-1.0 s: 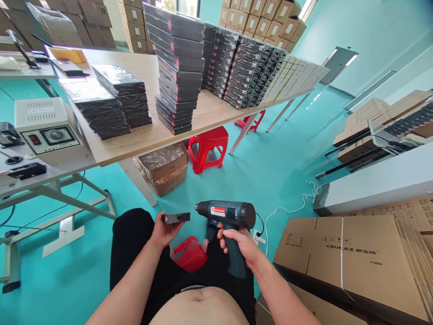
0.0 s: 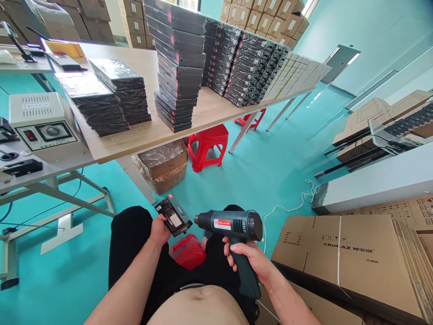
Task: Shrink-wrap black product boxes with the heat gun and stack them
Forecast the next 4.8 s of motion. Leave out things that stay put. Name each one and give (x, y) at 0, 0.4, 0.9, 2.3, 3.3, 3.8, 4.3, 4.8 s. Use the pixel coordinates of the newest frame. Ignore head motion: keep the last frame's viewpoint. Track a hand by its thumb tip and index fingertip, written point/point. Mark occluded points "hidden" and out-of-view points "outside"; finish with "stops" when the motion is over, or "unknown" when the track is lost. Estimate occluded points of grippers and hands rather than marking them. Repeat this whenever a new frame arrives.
dark heat gun with red label: (234, 228) (237, 225) (221, 225) (224, 217) (245, 225) (244, 224) (230, 229) (224, 224)
black product box in clear film: (178, 214) (182, 215) (178, 217) (178, 224) (191, 218) (190, 219) (185, 221) (185, 221)
right hand: (233, 249)/(225, 243) (233, 242)/(226, 237) (223, 243)/(216, 238) (224, 235)/(217, 231) (245, 239)/(237, 235) (244, 238)/(236, 234) (232, 246)/(224, 241) (221, 245)/(215, 241)

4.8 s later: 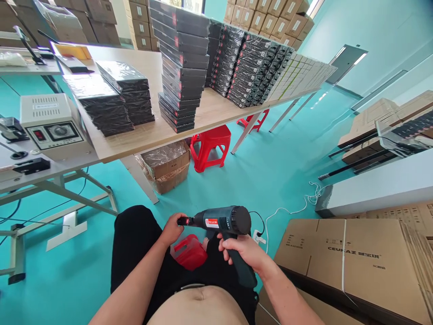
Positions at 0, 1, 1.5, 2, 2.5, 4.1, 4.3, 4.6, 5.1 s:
dark heat gun with red label: (225, 225) (227, 221) (220, 224) (234, 219) (229, 223) (229, 244) (230, 252) (219, 205) (223, 206)
black product box in clear film: (185, 221) (189, 221) (180, 218) (187, 217) (182, 218) (174, 219) (169, 219) (177, 221) (178, 220)
left hand: (180, 228)/(187, 219) (178, 226)/(185, 217) (178, 224)/(184, 216) (178, 221)/(181, 214) (178, 222)/(181, 215) (168, 215)/(171, 213) (168, 210)/(178, 210) (172, 209)/(185, 212) (172, 210)/(180, 210)
right hand: (221, 246)/(215, 242) (221, 240)/(216, 236) (223, 240)/(217, 235) (231, 234)/(226, 231) (229, 237)/(223, 233) (232, 267)/(221, 261) (238, 270)/(226, 265) (219, 221)/(212, 217) (222, 221)/(218, 218)

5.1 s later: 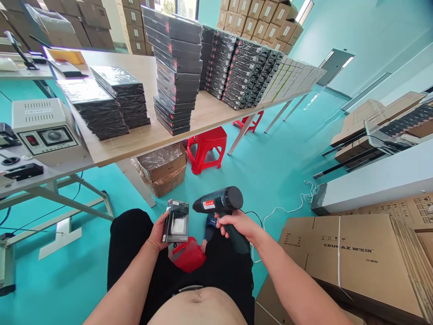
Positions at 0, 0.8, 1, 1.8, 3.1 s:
dark heat gun with red label: (221, 207) (218, 220) (227, 220) (228, 219) (230, 249)
black product box in clear film: (177, 222) (171, 216) (172, 217) (174, 218) (165, 220)
left hand: (171, 212)/(178, 212) (162, 210)/(168, 215) (162, 210)/(167, 215) (165, 211)/(169, 217) (165, 212)/(173, 209)
right hand: (220, 221)/(216, 219) (218, 237)/(211, 232) (226, 234)/(219, 231) (226, 233)/(222, 230) (242, 266)/(228, 263)

